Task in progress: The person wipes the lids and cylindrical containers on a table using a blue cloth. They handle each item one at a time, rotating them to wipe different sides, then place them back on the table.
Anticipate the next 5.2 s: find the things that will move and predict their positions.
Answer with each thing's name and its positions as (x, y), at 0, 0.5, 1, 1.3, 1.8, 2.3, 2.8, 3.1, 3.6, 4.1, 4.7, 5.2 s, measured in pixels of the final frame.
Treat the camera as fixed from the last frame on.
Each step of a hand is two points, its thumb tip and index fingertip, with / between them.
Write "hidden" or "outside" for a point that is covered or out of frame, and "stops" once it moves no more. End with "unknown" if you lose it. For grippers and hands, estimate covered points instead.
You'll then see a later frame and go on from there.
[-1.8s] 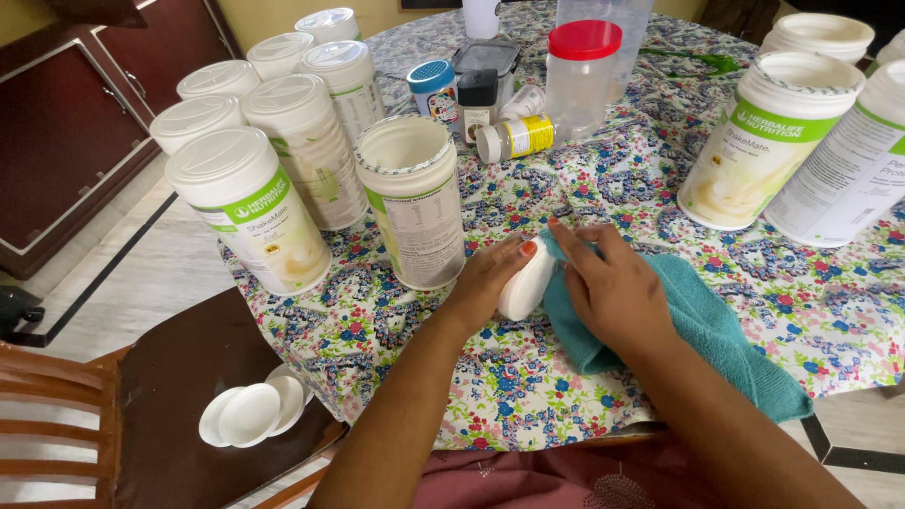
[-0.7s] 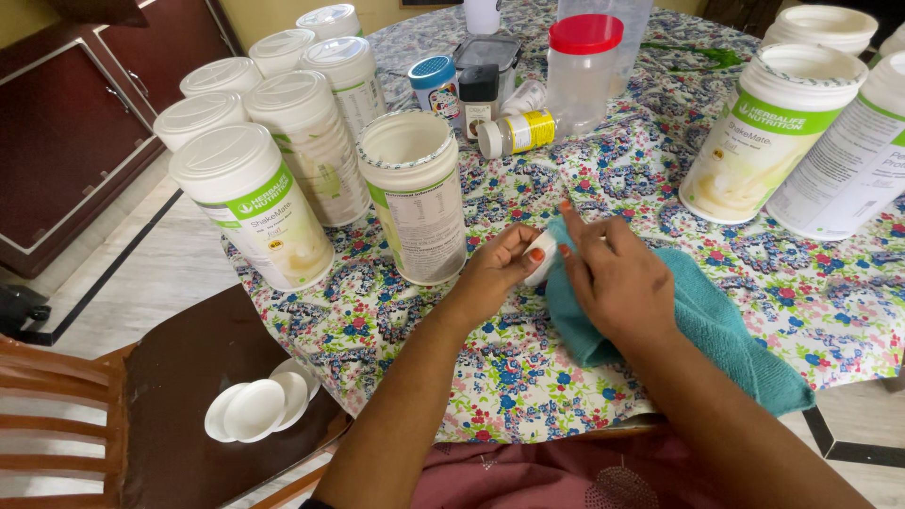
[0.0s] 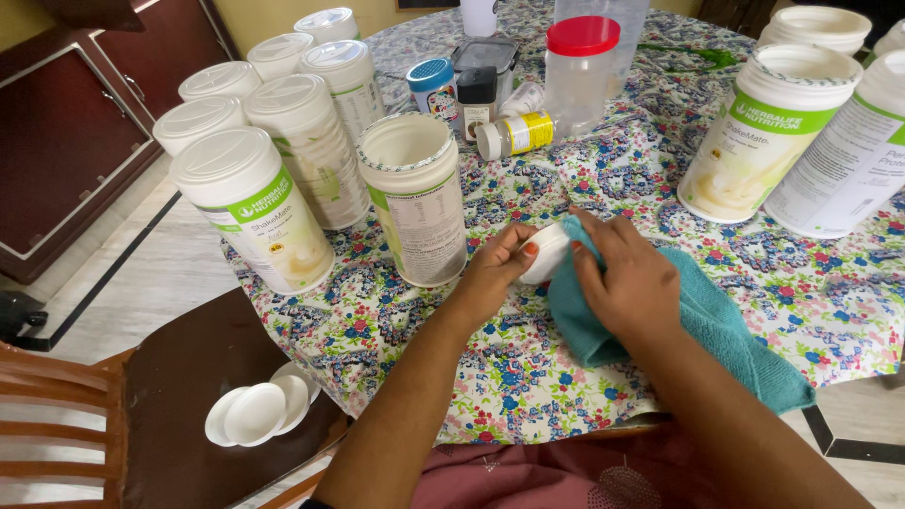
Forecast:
white round plastic lid: (546, 253) (530, 220) (522, 253) (525, 253) (537, 257) (529, 256) (527, 260) (531, 265) (532, 262) (529, 261) (537, 258) (529, 259)
left hand: (535, 246)/(545, 245) (476, 212)/(501, 198) (506, 230)/(517, 208) (523, 241)/(533, 211) (518, 232)/(546, 213) (498, 223)/(541, 211) (506, 226)/(547, 213) (516, 231)/(558, 221) (503, 222)/(554, 222) (508, 224)/(542, 221) (519, 232)/(550, 221) (497, 223)/(541, 219)
right hand: (579, 250)/(578, 214) (563, 255)/(584, 249) (549, 276)/(588, 247) (540, 285)/(555, 238) (557, 291)/(529, 261) (545, 312)/(536, 272) (555, 262)/(580, 236) (550, 281)/(544, 250) (562, 290)/(548, 284) (568, 271)/(546, 245) (563, 304)/(529, 280) (543, 292)/(540, 251)

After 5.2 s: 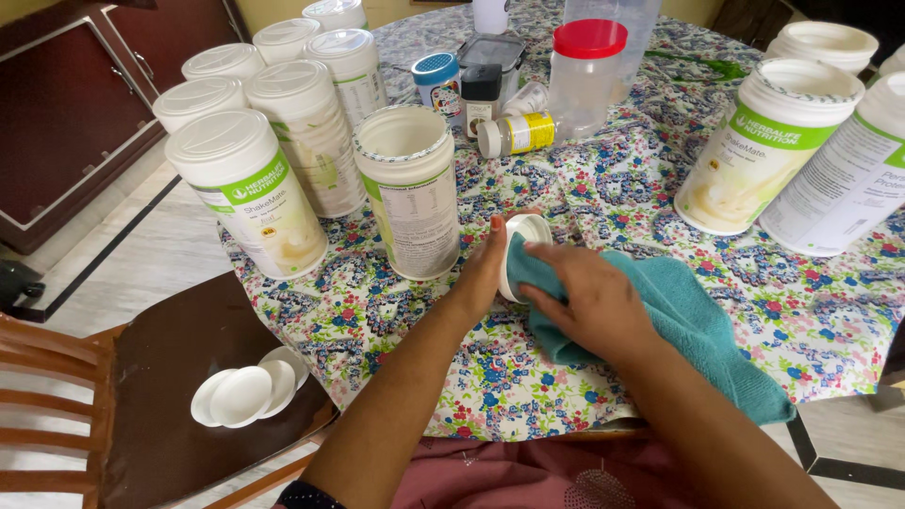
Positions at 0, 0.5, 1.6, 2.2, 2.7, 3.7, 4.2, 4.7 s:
white round plastic lid: (522, 256) (527, 267) (533, 294) (534, 271) (532, 257) (525, 261) (524, 270) (522, 262)
teal blue cloth: (667, 320) (671, 319) (686, 310) (683, 318) (669, 313) (662, 312) (682, 317) (664, 315)
left hand: (491, 218)/(536, 217) (520, 241)/(543, 223) (548, 272)/(509, 227) (543, 298)/(533, 223) (538, 301)/(503, 197) (536, 309)/(505, 194) (534, 316)/(510, 203) (529, 316)/(509, 203)
right hand: (533, 288)/(531, 248) (549, 263)/(543, 236) (637, 232)/(649, 209) (572, 255)/(573, 234) (542, 304)/(512, 269) (532, 291)/(509, 260) (565, 289)/(536, 265) (534, 297)/(506, 271)

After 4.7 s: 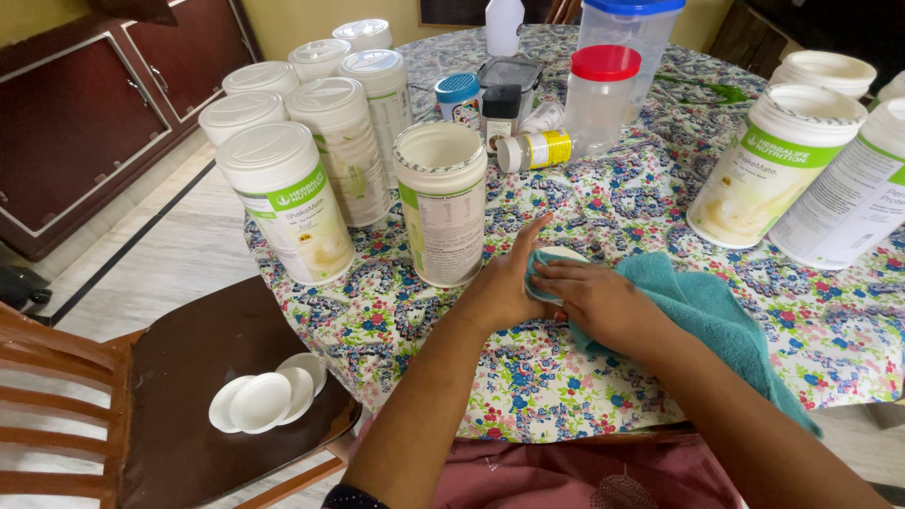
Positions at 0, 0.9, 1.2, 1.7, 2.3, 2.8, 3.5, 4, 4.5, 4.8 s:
white round plastic lid: (556, 269) (558, 270) (560, 277) (559, 261) (556, 274) (570, 256) (575, 260) (586, 262) stops
teal blue cloth: (693, 320) (691, 325) (719, 327) (696, 333) (701, 331) stops
left hand: (563, 320)/(544, 214) (564, 323)/(544, 214) (566, 323)/(551, 218) (562, 283)/(562, 222) (570, 290)/(565, 274) (574, 279)/(567, 253) (576, 284)/(570, 255) (582, 288)/(573, 266) (568, 287)/(565, 261) (583, 292)/(571, 258)
right hand: (565, 303)/(538, 278) (566, 302)/(541, 279) (612, 308)/(580, 291) (590, 272)/(589, 220) (591, 283)/(569, 236) (604, 276)/(597, 230) (615, 279)/(609, 231) (611, 273)/(621, 228) (582, 293)/(569, 245) (606, 276)/(615, 226)

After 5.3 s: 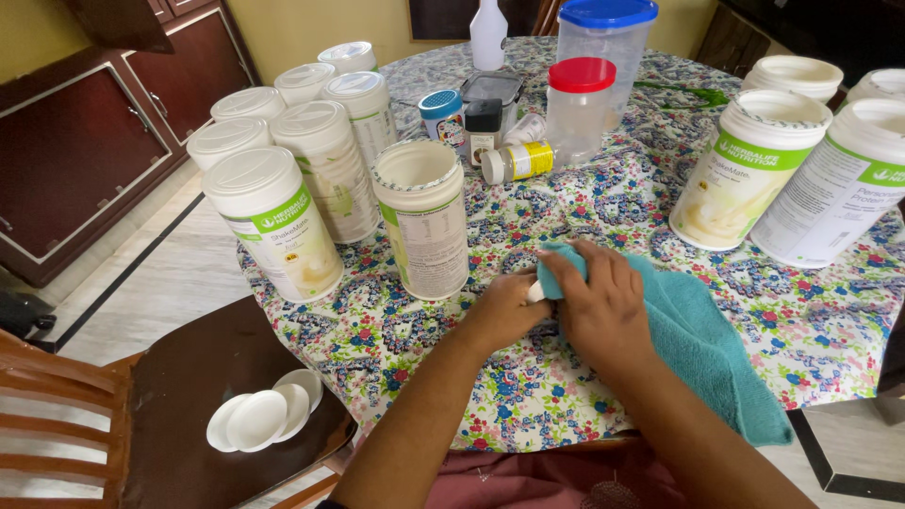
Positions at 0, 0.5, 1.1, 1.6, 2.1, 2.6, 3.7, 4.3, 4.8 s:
left hand: (551, 306)/(555, 288) (547, 310)/(549, 290) (559, 316)/(560, 284) (549, 310)/(548, 294) (544, 304)/(544, 290) (550, 308)/(544, 295) (552, 302)/(543, 287) (542, 298)/(535, 287) (551, 277)/(534, 238)
right hand: (566, 291)/(550, 253) (559, 297)/(538, 265) (579, 285)/(577, 240) (556, 311)/(532, 268) (570, 263)/(559, 243) (539, 302)/(525, 273) (549, 285)/(549, 257) (530, 299)/(522, 264) (580, 262)/(589, 248)

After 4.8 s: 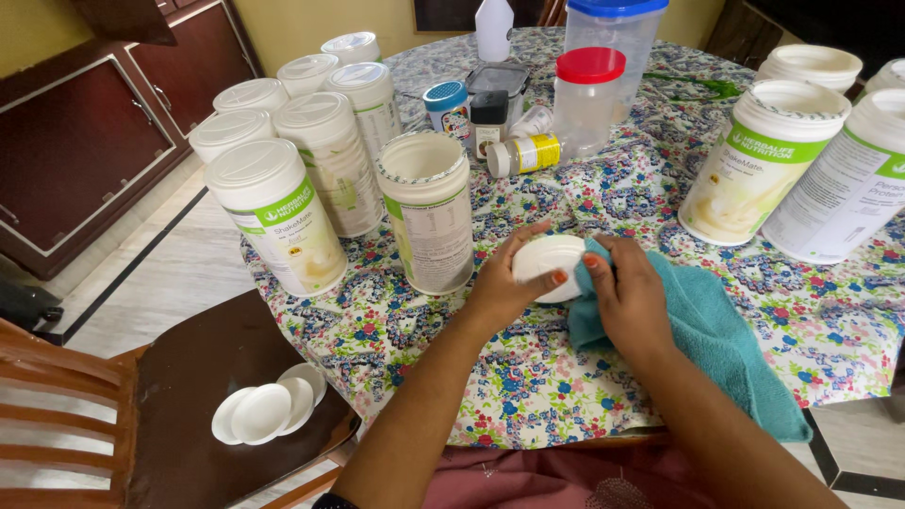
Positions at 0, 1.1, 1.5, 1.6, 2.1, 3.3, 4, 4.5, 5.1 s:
white round plastic lid: (549, 267) (519, 263) (536, 268) (548, 274) (538, 262) (557, 280) (384, 408) (230, 479) (246, 437)
teal blue cloth: (693, 331) (672, 314) (674, 307) (689, 310) (678, 306) (708, 306) (688, 312) (658, 299) (573, 288)
left hand: (558, 273)/(541, 233) (526, 242)/(518, 211) (553, 263)/(547, 221) (563, 276)/(557, 230) (565, 277)/(547, 221) (584, 312)/(565, 243) (426, 421)/(366, 385) (189, 485)/(221, 447) (227, 451)/(244, 444)
right hand: (589, 257)/(598, 243) (538, 324)/(545, 269) (566, 306)/(560, 260) (577, 292)/(578, 245) (562, 312)/(560, 275) (608, 264)/(639, 220) (583, 273)/(606, 232) (570, 272)/(595, 231) (560, 281)/(577, 246)

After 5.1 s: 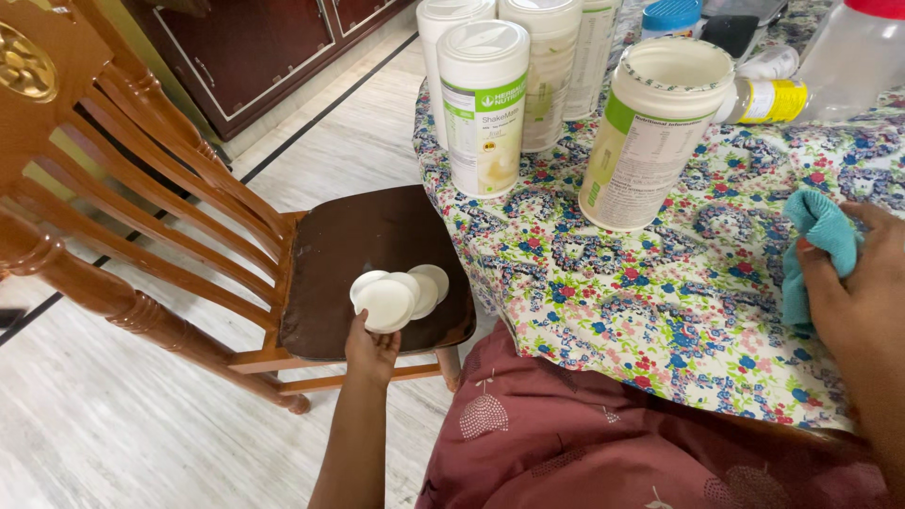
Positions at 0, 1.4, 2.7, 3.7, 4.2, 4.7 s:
white round plastic lid: (383, 304) (365, 313) (393, 299) stops
teal blue cloth: (823, 254) (827, 263) outside outside outside outside
open white canister with green label: (645, 137) (645, 137) (645, 137) (768, 210) (790, 196) (762, 222)
left hand: (363, 311)/(373, 311) (374, 321)/(346, 355) (704, 130)/(632, 37) (762, 273)/(686, 151) (752, 275)/(709, 188) (747, 292)/(701, 180)
right hand: (808, 242)/(855, 206) (802, 250)/(854, 214) (829, 258)/(873, 212) outside (706, 237)/(711, 180) (838, 158)/(845, 130)

